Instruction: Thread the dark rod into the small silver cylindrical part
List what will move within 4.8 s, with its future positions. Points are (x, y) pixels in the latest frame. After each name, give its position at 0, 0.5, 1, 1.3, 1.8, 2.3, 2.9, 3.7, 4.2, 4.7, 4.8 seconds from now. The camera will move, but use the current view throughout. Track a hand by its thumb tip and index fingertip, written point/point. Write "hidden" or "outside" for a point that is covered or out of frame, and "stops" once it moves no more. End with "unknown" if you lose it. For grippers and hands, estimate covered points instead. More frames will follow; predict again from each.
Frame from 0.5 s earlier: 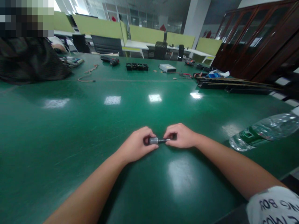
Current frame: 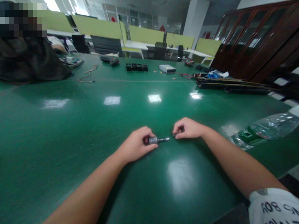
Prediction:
dark rod: (177, 133) (166, 138) (166, 138) (166, 138) (168, 138) (170, 137) (175, 134) (167, 137) stops
right hand: (176, 140)/(174, 137) (162, 144)/(161, 141) (163, 143)/(158, 141) (162, 142)/(158, 141) (164, 143)/(160, 141) (165, 142)/(162, 141) (171, 141)/(169, 139) (162, 143)/(161, 140) stops

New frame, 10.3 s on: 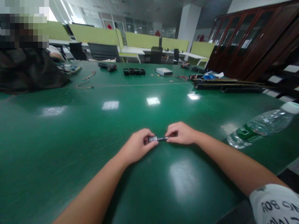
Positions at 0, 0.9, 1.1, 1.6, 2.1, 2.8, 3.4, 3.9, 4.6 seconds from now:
dark rod: (172, 135) (167, 140) (168, 139) (170, 138) (177, 132) (166, 139) (166, 139) (170, 139) (176, 134)
right hand: (167, 142)/(165, 140) (164, 143)/(159, 142) (165, 143)/(160, 142) (167, 142)/(163, 142) (176, 136)/(173, 135) (162, 143)/(159, 141) (163, 143)/(159, 142) (165, 144)/(163, 142) (174, 141)/(172, 138)

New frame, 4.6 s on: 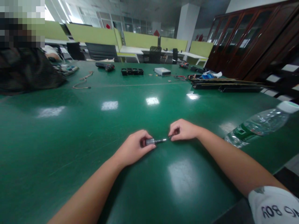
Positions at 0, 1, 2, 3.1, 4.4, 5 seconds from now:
dark rod: (174, 134) (163, 140) (166, 139) (173, 136) (165, 141) (167, 139)
right hand: (172, 141)/(170, 138) (159, 145)/(156, 144) (162, 144)/(160, 143) (169, 144)/(168, 141) (162, 145)/(158, 144) (162, 145)/(160, 143)

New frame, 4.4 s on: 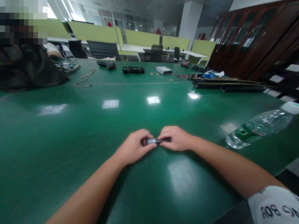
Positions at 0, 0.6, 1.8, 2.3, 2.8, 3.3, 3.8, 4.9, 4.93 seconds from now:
dark rod: (165, 140) (167, 139) (172, 134) (165, 138) (163, 139) (165, 138) (167, 138) (173, 135) (173, 135)
right hand: (162, 145)/(158, 143) (161, 144)/(160, 142) (169, 142)/(168, 139) (161, 144)/(156, 142) (160, 144)/(155, 142) (162, 144)/(158, 142) (163, 143)/(161, 141) (170, 142)/(169, 139) (170, 141)/(169, 139)

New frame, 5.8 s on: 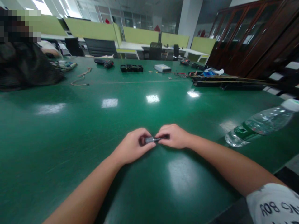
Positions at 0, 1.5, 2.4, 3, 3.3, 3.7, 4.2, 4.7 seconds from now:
dark rod: (163, 138) (165, 137) (174, 130) (163, 139) stops
right hand: (160, 142)/(155, 140) (161, 143)/(158, 141) (171, 136)/(171, 134) (158, 144)/(155, 142) (159, 143)/(155, 141) (159, 143)/(155, 142) (160, 143)/(156, 142) (160, 144)/(157, 142)

